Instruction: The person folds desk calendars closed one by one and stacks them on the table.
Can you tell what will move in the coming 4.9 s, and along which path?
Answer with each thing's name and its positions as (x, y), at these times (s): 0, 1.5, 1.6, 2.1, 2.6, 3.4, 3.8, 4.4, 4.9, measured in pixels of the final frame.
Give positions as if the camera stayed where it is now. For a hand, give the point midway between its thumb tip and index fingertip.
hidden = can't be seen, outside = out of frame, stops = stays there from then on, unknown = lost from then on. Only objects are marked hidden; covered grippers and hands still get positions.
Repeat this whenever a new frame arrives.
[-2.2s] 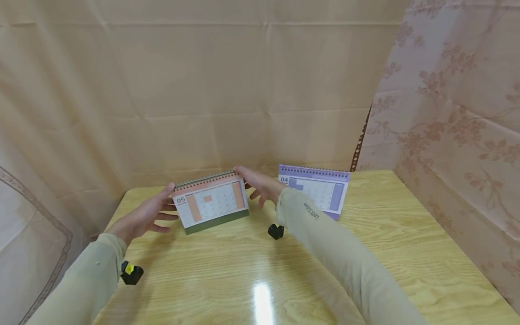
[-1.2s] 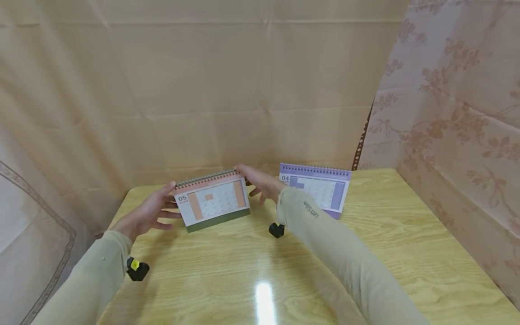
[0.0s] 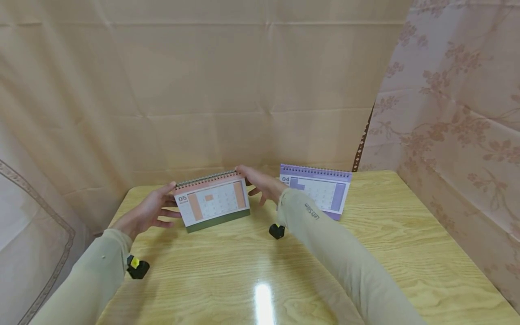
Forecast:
left hand: (182, 190) (182, 188) (182, 188) (182, 187) (182, 187) (182, 188) (181, 186) (181, 185) (177, 180)

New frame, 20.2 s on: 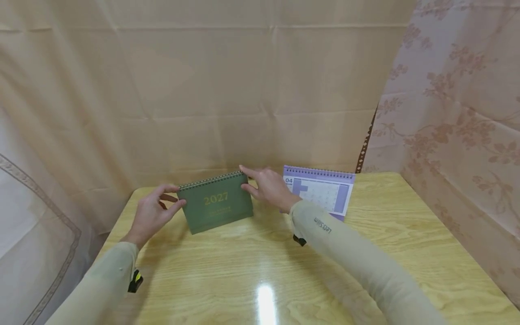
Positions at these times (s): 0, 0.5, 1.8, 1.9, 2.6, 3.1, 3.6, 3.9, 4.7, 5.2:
left hand: (183, 197) (185, 197) (188, 214) (188, 215) (189, 215) (188, 215) (186, 212) (184, 207) (185, 209) (186, 213)
right hand: (241, 177) (245, 182) (247, 191) (248, 191) (247, 191) (247, 191) (249, 190) (250, 185) (260, 189) (262, 197)

